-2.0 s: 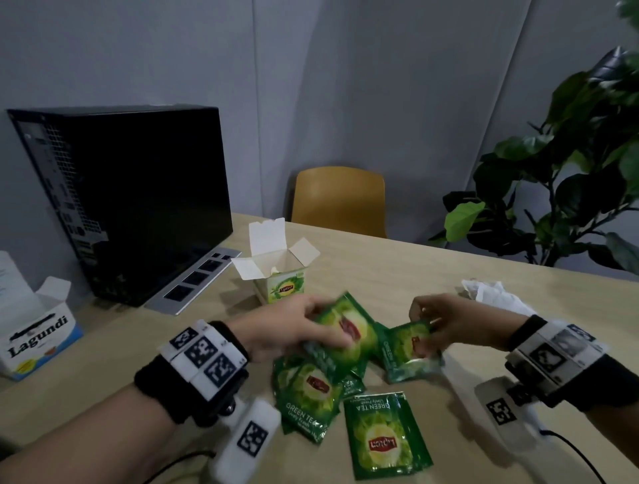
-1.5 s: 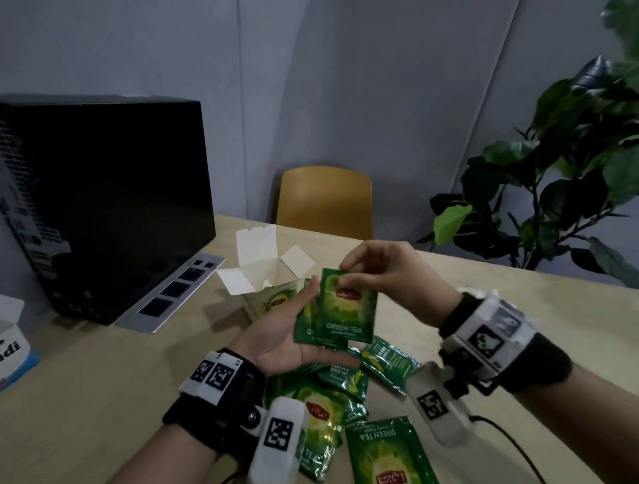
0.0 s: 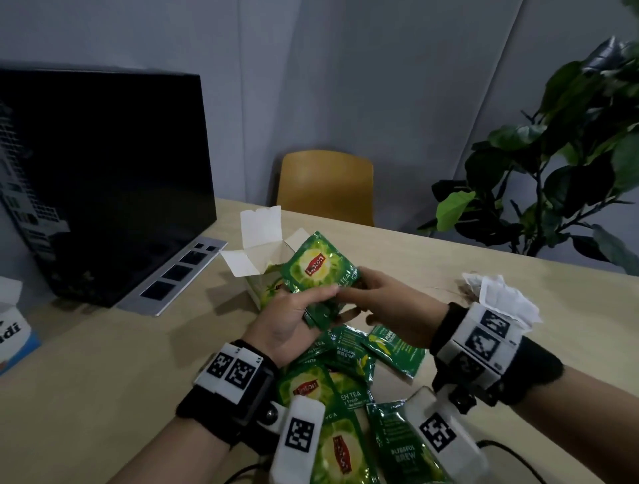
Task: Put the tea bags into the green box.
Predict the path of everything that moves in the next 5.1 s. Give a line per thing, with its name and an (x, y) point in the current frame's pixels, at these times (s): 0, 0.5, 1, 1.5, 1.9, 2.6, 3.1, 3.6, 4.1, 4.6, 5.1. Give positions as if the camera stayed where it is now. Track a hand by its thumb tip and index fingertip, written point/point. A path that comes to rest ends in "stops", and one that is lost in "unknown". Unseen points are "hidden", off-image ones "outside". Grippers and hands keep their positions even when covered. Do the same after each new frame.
green Lipton tea box: (266, 277) (266, 277) (266, 277) (278, 285) (280, 286) (281, 269) stops
green tea bag sachet: (319, 267) (338, 286) (322, 201) (279, 244) hidden hidden hidden hidden hidden hidden hidden
green tea bag sachet: (309, 389) (309, 389) (309, 389) (309, 389) (309, 389) (315, 396) (337, 374) (340, 297) (326, 315) hidden hidden
green tea bag sachet: (396, 350) (396, 350) (396, 350) (396, 350) (396, 350) (400, 348) (411, 298) (347, 261) (319, 275) (327, 299) (326, 307)
green tea bag sachet: (401, 444) (401, 444) (401, 444) (401, 444) (401, 444) (401, 444) (401, 444) (401, 444) (401, 444) (403, 439) (369, 320)
left hand: (338, 291)/(348, 269) (348, 322)/(346, 264) (301, 223)/(281, 197) (277, 277)/(265, 265) (273, 277)/(266, 244) (334, 392)/(347, 349) (329, 381)/(350, 334) (318, 256)/(333, 247) (330, 296)/(336, 252) (341, 304)/(337, 262) (338, 285)/(361, 286)
right hand: (328, 290)/(327, 289) (334, 300)/(316, 247) (319, 206)/(325, 183) (283, 250)/(274, 239) (274, 254)/(265, 259) (395, 362)/(370, 312) (402, 293)/(401, 280) (349, 293)/(351, 279) (341, 293)/(344, 290) (418, 455)/(381, 400) (367, 299)/(367, 292)

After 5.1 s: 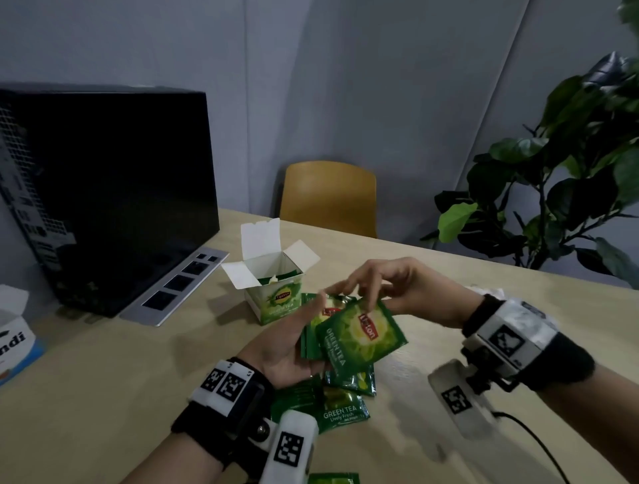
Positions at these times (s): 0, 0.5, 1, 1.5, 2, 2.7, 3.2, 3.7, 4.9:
green tea bag sachet: (360, 336) (332, 325) (327, 283) (309, 201) (282, 257) hidden hidden hidden hidden
green tea bag sachet: (333, 479) hidden hidden hidden hidden hidden outside (340, 457) hidden
green tea bag sachet: (354, 379) (354, 379) (354, 379) (354, 379) (354, 379) (354, 379) (353, 379) (378, 357) (329, 327)
left hand: (332, 300)/(358, 299) (348, 343)/(364, 318) (334, 320)/(334, 245) (311, 242)/(274, 211) (276, 284)/(268, 287) (276, 290)/(280, 272) outside/(374, 445) (337, 474)/(369, 414) (337, 337)/(328, 293)
right hand: (362, 313)/(362, 307) (339, 289)/(320, 278) (339, 261)/(317, 239) (323, 183)/(319, 187) (282, 239)/(272, 238) (293, 246)/(285, 253) (357, 394)/(349, 345) (379, 346)/(373, 336) (337, 299)/(329, 308)

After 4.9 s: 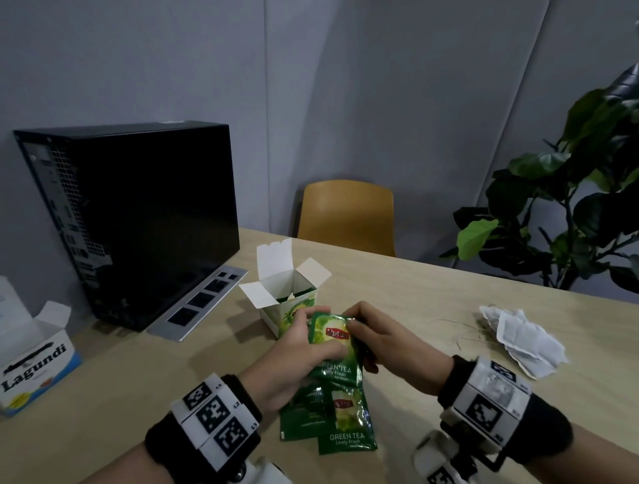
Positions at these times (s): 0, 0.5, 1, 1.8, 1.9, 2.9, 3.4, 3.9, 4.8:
green Lipton tea box: (286, 300) (286, 300) (295, 315) (301, 320) (301, 318) (303, 293) (303, 293) (303, 293) (302, 313)
green tea bag sachet: (334, 346) (322, 327) (293, 261) (295, 293) hidden hidden hidden hidden hidden
green tea bag sachet: (301, 369) (301, 369) (301, 369) (301, 369) (301, 369) (307, 359) (309, 328) hidden hidden
green tea bag sachet: (337, 360) (337, 360) (337, 360) (337, 360) (337, 360) (352, 352) (334, 322) (320, 304) (306, 262)
left hand: (346, 356)/(338, 312) (327, 370)/(334, 311) (306, 315)/(294, 294) (299, 309)/(295, 271) (295, 310)/(303, 274) (307, 393)/(320, 327) (325, 346)/(338, 310) (320, 307)/(328, 272) (295, 305)/(301, 292)
right hand: (346, 319)/(339, 327) (336, 311)/(323, 304) (307, 255)/(306, 251) (308, 287)/(296, 289) (316, 273)/(305, 277) (353, 344)/(355, 329) (344, 328)/(345, 321) (334, 312)/(339, 283) (320, 254)/(313, 241)

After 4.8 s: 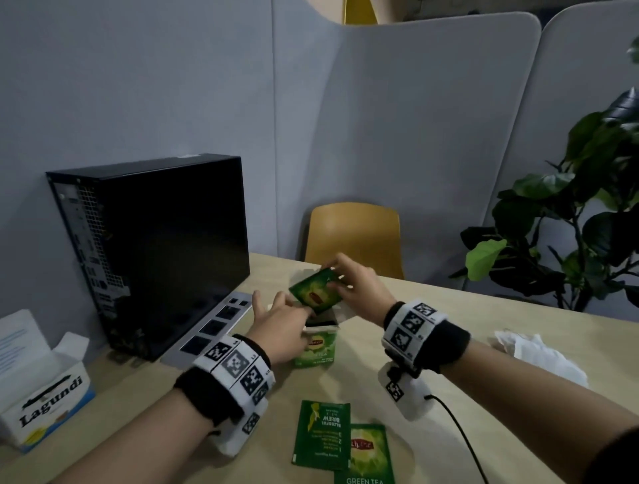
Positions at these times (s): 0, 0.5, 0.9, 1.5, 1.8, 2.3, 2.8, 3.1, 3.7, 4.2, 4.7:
green Lipton tea box: (316, 342) (317, 342) (322, 346) (326, 349) (330, 343) stops
green tea bag sachet: (318, 290) (316, 311) hidden hidden hidden hidden hidden hidden hidden hidden hidden
green tea bag sachet: (323, 434) (323, 434) (323, 434) (323, 434) (323, 434) (330, 437) (322, 411) (321, 369) (345, 356) (347, 302) (334, 331)
green tea bag sachet: (366, 455) (366, 455) (366, 455) (366, 455) (366, 455) (363, 463) (359, 466) (375, 375) (402, 307) (372, 271) (339, 291)
left hand: (308, 333)/(313, 319) (309, 323)/(312, 322) (318, 329)/(317, 322) (321, 346)/(320, 300) (330, 327)/(324, 281) (315, 468)/(354, 387) (319, 415)/(325, 388) (312, 375)/(318, 362) (339, 356)/(342, 330) (338, 287)/(341, 280) (351, 313)/(344, 287)
right hand: (331, 281)/(324, 268) (311, 304)/(303, 299) (317, 313)/(318, 313) (318, 323)/(328, 322) (354, 276)/(355, 282) outside/(349, 410) (384, 439)/(386, 438) (386, 366)/(393, 368) (425, 320)/(437, 324) (378, 303)/(396, 307) (359, 316)/(370, 313)

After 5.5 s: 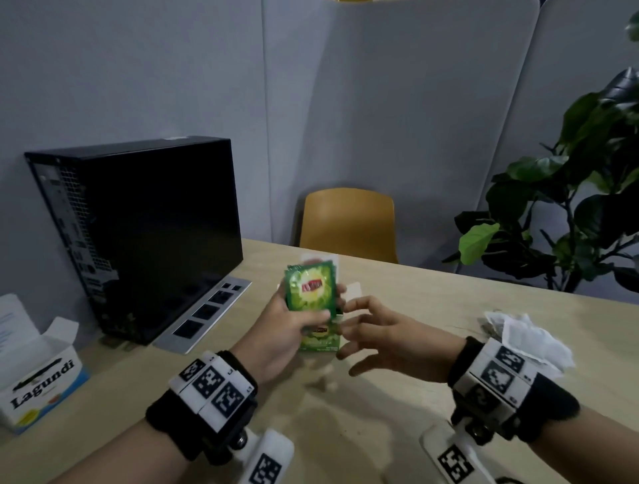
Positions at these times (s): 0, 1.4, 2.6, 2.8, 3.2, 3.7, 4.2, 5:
green tea bag sachet: (310, 289) (320, 279) hidden hidden hidden hidden hidden hidden
left hand: (329, 318)/(327, 269) (318, 333)/(330, 306) (317, 330)/(316, 285) (279, 274)/(280, 268) (309, 299)/(310, 264) (314, 301)/(326, 270) (328, 322)/(343, 298) (319, 340)/(345, 306)
right hand: (340, 331)/(337, 312) (333, 264)/(316, 261) (338, 264)/(333, 260) (365, 278)/(353, 282) (339, 288)/(327, 289) (336, 295)/(338, 287) (325, 325)/(331, 292) (329, 335)/(324, 295)

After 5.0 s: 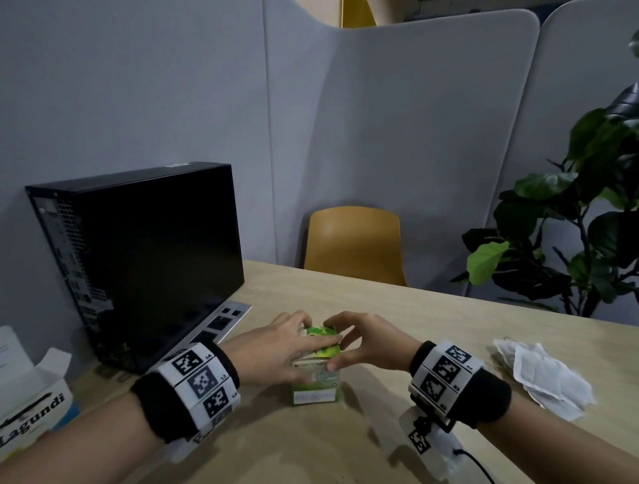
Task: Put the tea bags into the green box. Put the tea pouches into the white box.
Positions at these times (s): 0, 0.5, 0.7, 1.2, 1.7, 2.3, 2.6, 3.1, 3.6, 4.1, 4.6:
green Lipton tea box: (316, 371) (308, 322) (301, 307) (302, 297) stops
white Lagundi box: (32, 419) (32, 419) (32, 419) (32, 419) (29, 432) (239, 350) (327, 348) (324, 372) stops
pile of white tea pouches: (545, 377) (545, 377) (545, 377) (545, 377) (545, 377) (545, 377) (545, 377) (460, 415) (414, 431) stops
white tea pouch: hidden hidden hidden hidden hidden hidden hidden hidden (410, 431) (408, 431) (406, 362)
white tea pouch: hidden hidden hidden hidden hidden hidden hidden hidden hidden (431, 405) (461, 343)
left hand: (315, 373)/(343, 336) (285, 327)/(306, 293) (257, 311)/(270, 281) (41, 300)/(39, 280) (26, 333)/(26, 316) (257, 350)/(236, 294) (330, 344)/(307, 308) (315, 375)/(306, 332) (323, 350)/(312, 322) (401, 421)/(409, 393) (390, 351)/(398, 338)
right hand: (326, 368)/(322, 323) (294, 320)/(304, 286) (289, 315)/(303, 284) (218, 312)/(226, 282) (52, 404)/(49, 400) (283, 319)/(278, 289) (514, 318)/(523, 303) (427, 388)/(438, 377) (417, 373)/(414, 361) (430, 418)/(426, 389) (457, 338)/(461, 337)

